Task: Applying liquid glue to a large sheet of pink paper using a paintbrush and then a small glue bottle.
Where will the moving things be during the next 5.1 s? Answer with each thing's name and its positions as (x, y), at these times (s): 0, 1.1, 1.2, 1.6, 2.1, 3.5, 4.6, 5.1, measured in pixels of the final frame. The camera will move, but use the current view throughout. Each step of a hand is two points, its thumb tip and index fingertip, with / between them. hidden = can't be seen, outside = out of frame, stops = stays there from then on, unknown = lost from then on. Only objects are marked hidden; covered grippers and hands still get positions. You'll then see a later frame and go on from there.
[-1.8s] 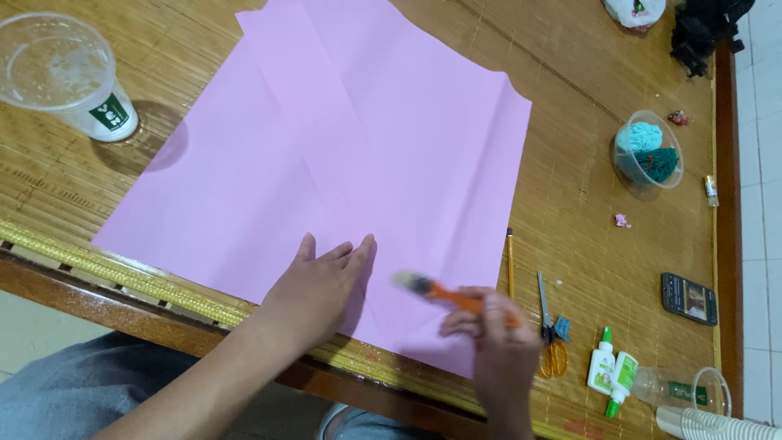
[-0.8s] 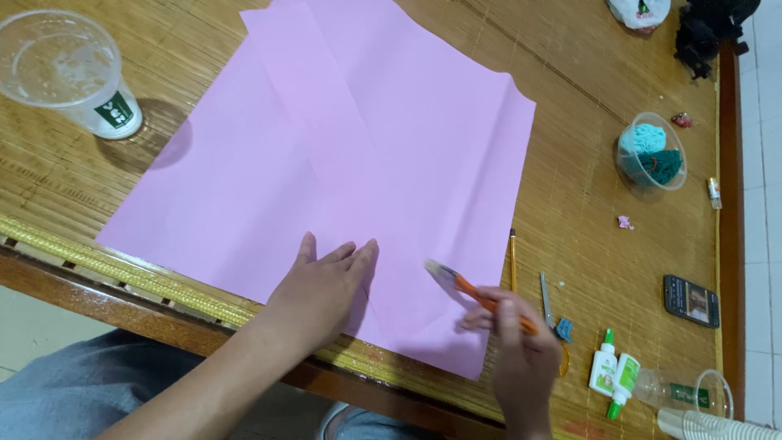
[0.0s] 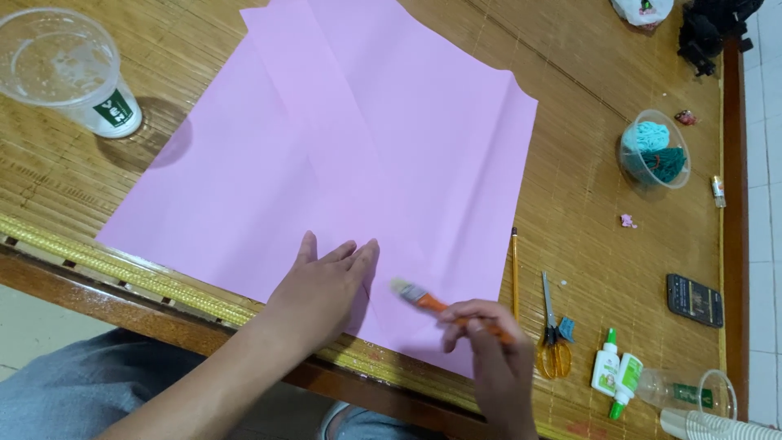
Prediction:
orange-handled paintbrush: (450, 313) (453, 306) (426, 315) (449, 304) (415, 319) (439, 329) (468, 307) (482, 321)
left hand: (324, 295)/(371, 244) (323, 295)/(371, 244) (325, 296)/(371, 243) (318, 296)/(370, 244) (318, 295)/(370, 242) (302, 293)/(367, 230) (309, 292)/(369, 236) (316, 294)/(371, 236)
right hand: (472, 320)/(452, 316) (468, 320)/(445, 315) (448, 325)/(422, 323) (459, 321)/(437, 314) (436, 333)/(410, 327) (462, 335)/(440, 344) (481, 320)/(459, 315) (497, 329)/(475, 326)

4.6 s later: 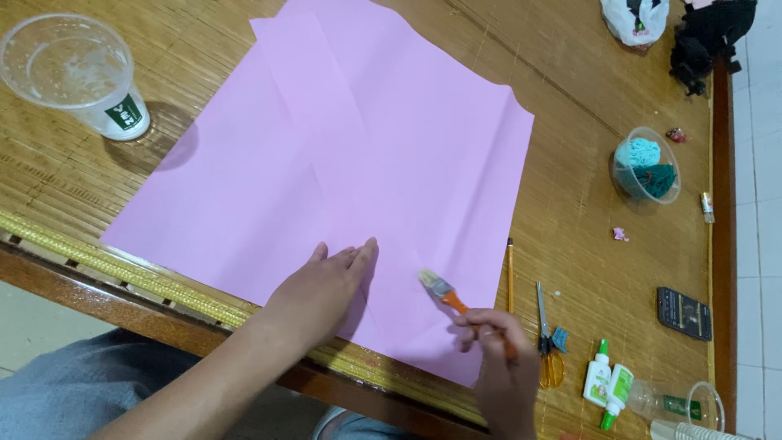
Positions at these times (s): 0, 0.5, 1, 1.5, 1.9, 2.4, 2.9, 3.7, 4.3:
orange-handled paintbrush: (466, 313) (479, 328) (487, 340) (523, 312) (547, 302) (567, 301) (578, 305) (570, 302) (655, 344)
pink paper strip: (351, 176) (351, 176) (351, 176) (351, 176) (368, 172) (354, 176) (350, 179) (340, 184) (375, 199)
left hand: (309, 296)/(370, 242) (316, 298)/(371, 242) (312, 296)/(370, 244) (306, 225)/(352, 195) (363, 210)/(413, 207) (358, 217)/(403, 195) (372, 216)/(395, 211) (384, 234)/(394, 233) (460, 202)/(456, 202)
right hand: (478, 326)/(457, 321) (493, 336)/(472, 332) (508, 343)/(486, 347) (579, 331)/(556, 317) (613, 325)/(574, 304) (636, 336)/(598, 308) (647, 338)/(605, 310) (645, 338)/(601, 308) (722, 410)/(693, 367)

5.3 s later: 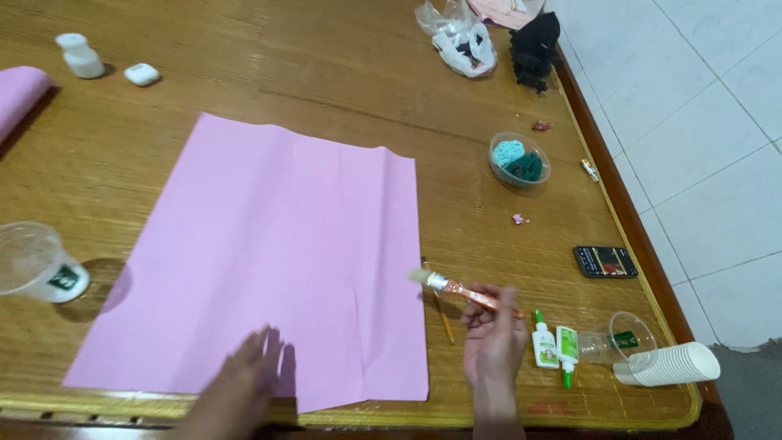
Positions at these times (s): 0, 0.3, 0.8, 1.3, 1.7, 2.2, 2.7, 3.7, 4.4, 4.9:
orange-handled paintbrush: (466, 293) (405, 330) (350, 332) (390, 342) (394, 342) (365, 342) (323, 365) (329, 392) (349, 390) (329, 373)
pink paper strip: (321, 257) (321, 257) (321, 257) (319, 259) (310, 256) (307, 244) stops
left hand: (269, 374)/(286, 343) (257, 381)/(297, 332) (254, 351)/(291, 319) (279, 354)/(307, 329) (301, 341)/(306, 306) (293, 329)/(301, 301) (280, 337)/(304, 305) stops
right hand: (510, 294)/(483, 290) (428, 330)/(414, 326) (375, 332)/(357, 331) (411, 345)/(405, 335) (416, 343)/(408, 335) (376, 355)/(369, 343) (334, 391)/(318, 385) (325, 419)/(330, 409) (351, 421)/(352, 405) (333, 402)/(320, 395)

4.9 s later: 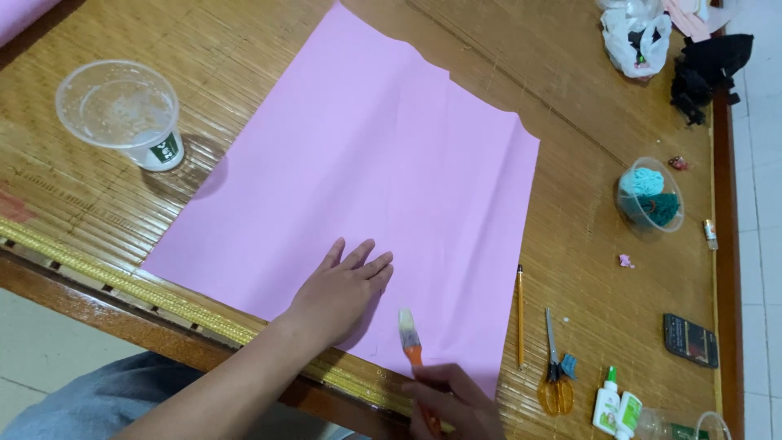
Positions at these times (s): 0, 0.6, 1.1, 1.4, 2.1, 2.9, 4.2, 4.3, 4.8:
orange-handled paintbrush: (418, 367) (433, 356) (439, 386) (439, 352) (449, 350) (452, 356) (453, 354) (480, 356) (477, 359)
right hand: (415, 400)/(404, 387) (430, 384)/(420, 369) (441, 414)/(430, 401) (438, 381)/(428, 368) (448, 376)/(437, 365) (453, 384)/(441, 373) (484, 350)/(462, 372) (505, 351)/(487, 375) (501, 353)/(481, 383)

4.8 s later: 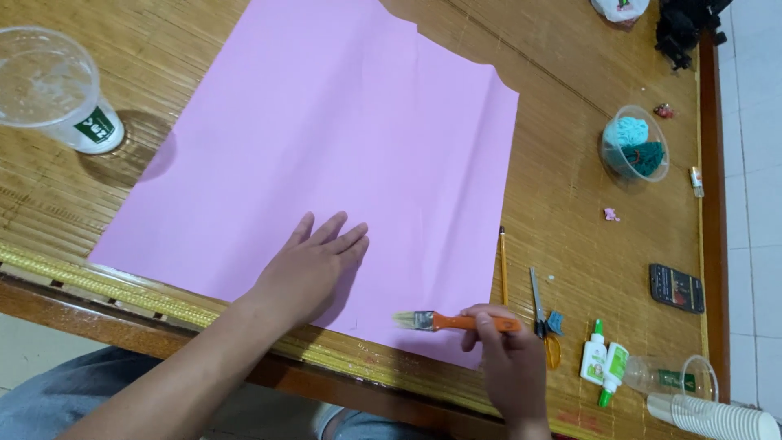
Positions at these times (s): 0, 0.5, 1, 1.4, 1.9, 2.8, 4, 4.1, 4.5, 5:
orange-handled paintbrush: (456, 321) (449, 323) (442, 327) (449, 329) (439, 331) (496, 325) (484, 319) (485, 330) (483, 328) (475, 317)
right hand: (480, 314)/(461, 345) (473, 315)/(452, 334) (457, 323)/(441, 319) (462, 325)/(449, 324) (457, 325)/(442, 323) (515, 317)/(494, 325) (505, 319)/(484, 332) (506, 321)/(487, 332) (503, 322)/(483, 336) (500, 297)/(487, 305)

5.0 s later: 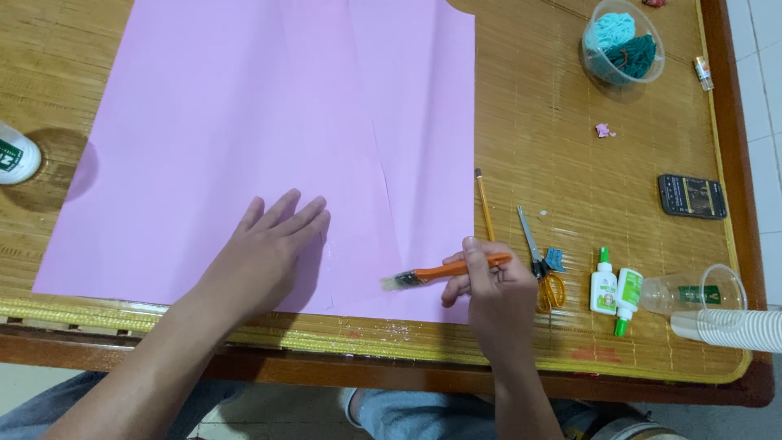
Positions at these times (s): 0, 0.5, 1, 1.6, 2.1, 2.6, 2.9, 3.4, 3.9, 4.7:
orange-handled paintbrush: (446, 270) (462, 261) (451, 264) (434, 242) (418, 260) (403, 281) (400, 269) (409, 279) (388, 266) (381, 285)
right hand: (468, 244)/(458, 255) (491, 237)/(475, 245) (474, 240)/(462, 250) (465, 244)/(441, 241) (432, 269)/(409, 277) (417, 275)/(401, 289) (415, 275)/(397, 282) (426, 270)/(405, 286) (409, 275)/(389, 281) (395, 284)/(380, 300)

